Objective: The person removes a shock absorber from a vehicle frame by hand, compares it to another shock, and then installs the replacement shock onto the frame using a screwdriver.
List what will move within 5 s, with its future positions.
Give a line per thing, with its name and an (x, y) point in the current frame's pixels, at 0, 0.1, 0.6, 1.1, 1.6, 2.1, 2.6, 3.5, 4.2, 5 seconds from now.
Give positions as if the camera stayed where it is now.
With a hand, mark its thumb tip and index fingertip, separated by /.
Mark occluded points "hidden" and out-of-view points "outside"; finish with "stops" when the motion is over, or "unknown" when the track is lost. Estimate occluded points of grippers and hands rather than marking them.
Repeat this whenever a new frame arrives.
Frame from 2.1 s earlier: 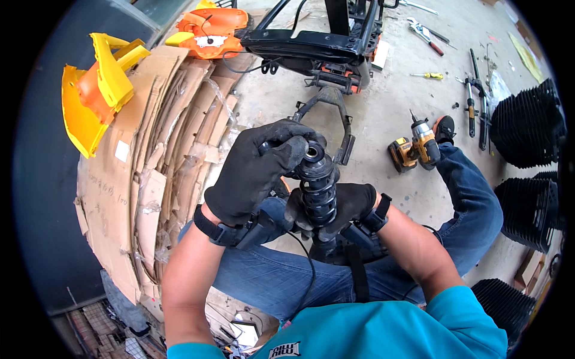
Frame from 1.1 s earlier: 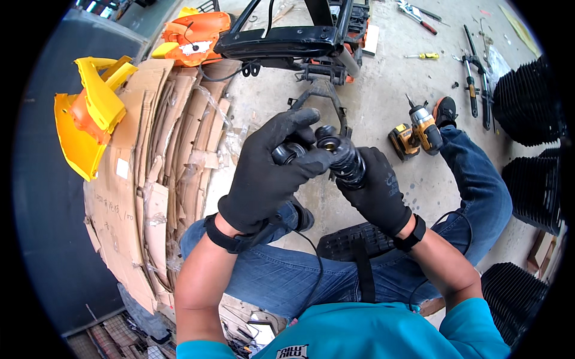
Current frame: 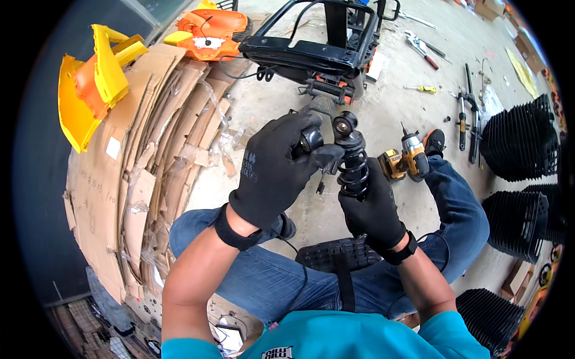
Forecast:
black coil-spring shock absorber: (355, 175) (355, 175) (354, 173) (362, 168) (354, 171) (353, 169) (350, 170) (357, 157) (350, 167) (344, 169)
black coil-spring shock absorber: (305, 153) (310, 156) (309, 161) (310, 164) (315, 171) (316, 172) (313, 177) (312, 181) (310, 188) (308, 190)
left hand: (331, 152)/(318, 124) (331, 156)/(317, 127) (324, 156)/(316, 132) (322, 154)/(314, 131) (316, 133)/(312, 122) (314, 132)/(310, 104) (307, 123)/(309, 104) (301, 120)/(305, 111) (303, 115)/(311, 118) (298, 118)/(307, 122)
right hand: (346, 193)/(350, 167) (347, 194)/(352, 166) (355, 191)/(357, 164) (362, 188)/(363, 159) (361, 186)/(363, 157) (356, 188)/(356, 161) (355, 187)/(358, 160) (356, 183)/(359, 153) (358, 182)/(360, 156) (356, 188)/(354, 161)

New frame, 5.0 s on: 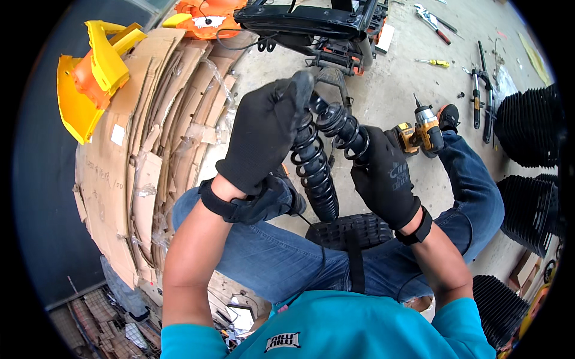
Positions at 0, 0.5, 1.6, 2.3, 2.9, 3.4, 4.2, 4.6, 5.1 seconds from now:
black coil-spring shock absorber: (353, 141) (360, 144) (370, 147) (376, 147) (365, 151) (360, 149) (347, 141) (348, 152) (333, 161)
black coil-spring shock absorber: (313, 163) (330, 147) (330, 148) (340, 191) (334, 185) (316, 188) hidden hidden (335, 182)
left hand: (298, 84)/(310, 91) (293, 92)/(309, 103) (312, 122)/(310, 117) (352, 165)/(342, 167) (336, 163)/(330, 167) (304, 164)/(297, 166) (351, 119)/(352, 116) (346, 95)/(350, 88) (288, 52)/(319, 41)
right hand: (366, 161)/(363, 132) (368, 160)/(369, 126) (360, 163)/(361, 138) (366, 157)/(363, 133) (365, 140)/(352, 129) (360, 138)/(340, 132) (335, 156)/(349, 140) (335, 176)/(345, 147) (322, 200)/(341, 163)

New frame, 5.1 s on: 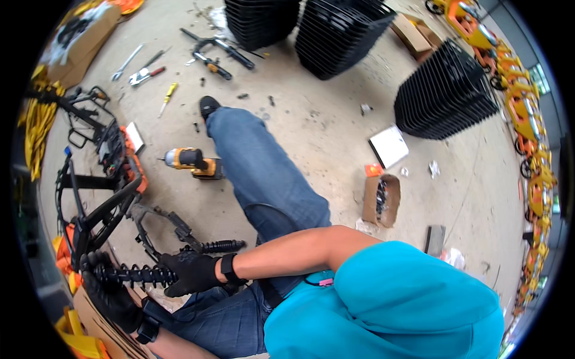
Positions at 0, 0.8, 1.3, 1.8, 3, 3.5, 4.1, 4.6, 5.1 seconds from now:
black coil-spring shock absorber: (155, 275) (138, 281) (139, 280) (153, 256) (159, 254) (163, 245) (148, 245) (140, 232) (151, 242)
left hand: (88, 277)/(86, 255) (78, 289)/(77, 256) (93, 267)/(91, 248) (119, 237)/(120, 222) (122, 234)/(126, 229) (125, 220)/(129, 218) (120, 220)/(125, 218) (125, 217)/(123, 215) (126, 211)/(124, 214)
right hand: (174, 295)/(169, 262) (186, 302)/(174, 277) (119, 168)/(119, 140) (195, 38)/(200, 30) (182, 129)/(183, 116) (170, 160)/(167, 151) (119, 219)/(126, 203) (113, 216)/(119, 210) (113, 214)/(112, 204)

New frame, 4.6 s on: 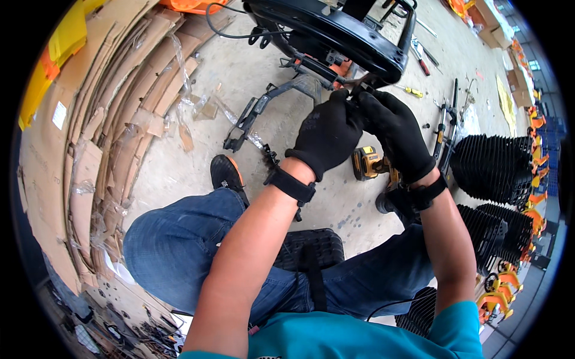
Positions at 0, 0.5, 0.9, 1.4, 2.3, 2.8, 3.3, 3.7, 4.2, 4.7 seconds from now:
black coil-spring shock absorber: (337, 135) (325, 152) (327, 145) (327, 143) (318, 150) (322, 145) (325, 143) (317, 147) (314, 142) (311, 130)
left hand: (359, 112)/(351, 100) (372, 118)/(354, 103) (372, 123)/(354, 104) (369, 121)/(355, 107) (355, 115)/(339, 101) (340, 119)/(332, 98) (335, 114)/(326, 98) (325, 116)/(320, 99) (334, 103)/(323, 90) (336, 95)/(324, 83)
right hand: (368, 99)/(358, 94) (376, 105)/(372, 88) (372, 103)/(373, 80) (370, 102)/(369, 86) (373, 95)/(372, 63) (345, 114)/(330, 100) (343, 108)/(320, 94) (330, 106)/(309, 100) (333, 150)/(314, 123) (300, 127)/(314, 108)

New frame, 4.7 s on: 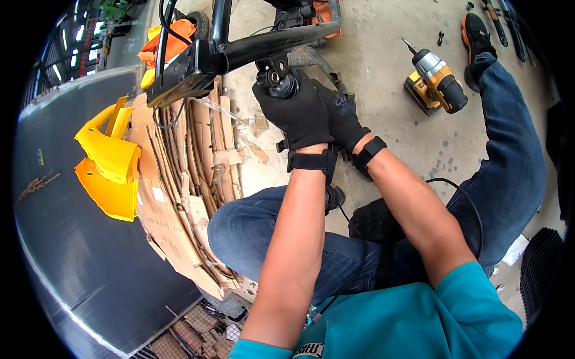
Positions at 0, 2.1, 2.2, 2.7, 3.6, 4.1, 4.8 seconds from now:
black coil-spring shock absorber: (305, 112) (311, 120) (311, 116) (310, 128) (305, 136) (304, 132) (307, 121)
left hand: (294, 68)/(274, 69) (315, 100)/(288, 90) (316, 99)/(288, 86) (320, 102)/(301, 82) (270, 80)/(294, 76) (259, 77)/(289, 67) (271, 77)/(300, 73)
right hand: (301, 113)/(300, 87) (292, 156)/(287, 127) (291, 154)/(288, 126) (288, 154)/(290, 130) (290, 151)/(291, 146) (293, 147)/(294, 139) (291, 135)/(291, 120)

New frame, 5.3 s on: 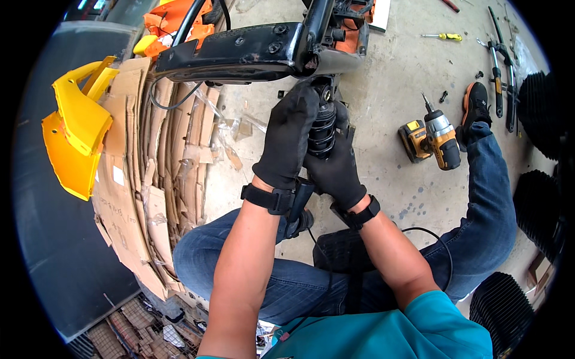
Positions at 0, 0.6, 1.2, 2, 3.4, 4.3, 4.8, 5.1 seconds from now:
black coil-spring shock absorber: (322, 144) (328, 141) (334, 140) (321, 130) (316, 118) (328, 131) (332, 142) (315, 128)
left hand: (307, 92)/(329, 94) (302, 94)/(325, 95) (323, 100)/(332, 87) (353, 105)/(340, 72) (347, 111)/(336, 74) (322, 104)/(338, 89) (289, 85)/(320, 73) (288, 87)/(306, 66)
right hand: (299, 150)/(301, 133) (305, 148)/(304, 127) (311, 147)/(315, 131) unknown

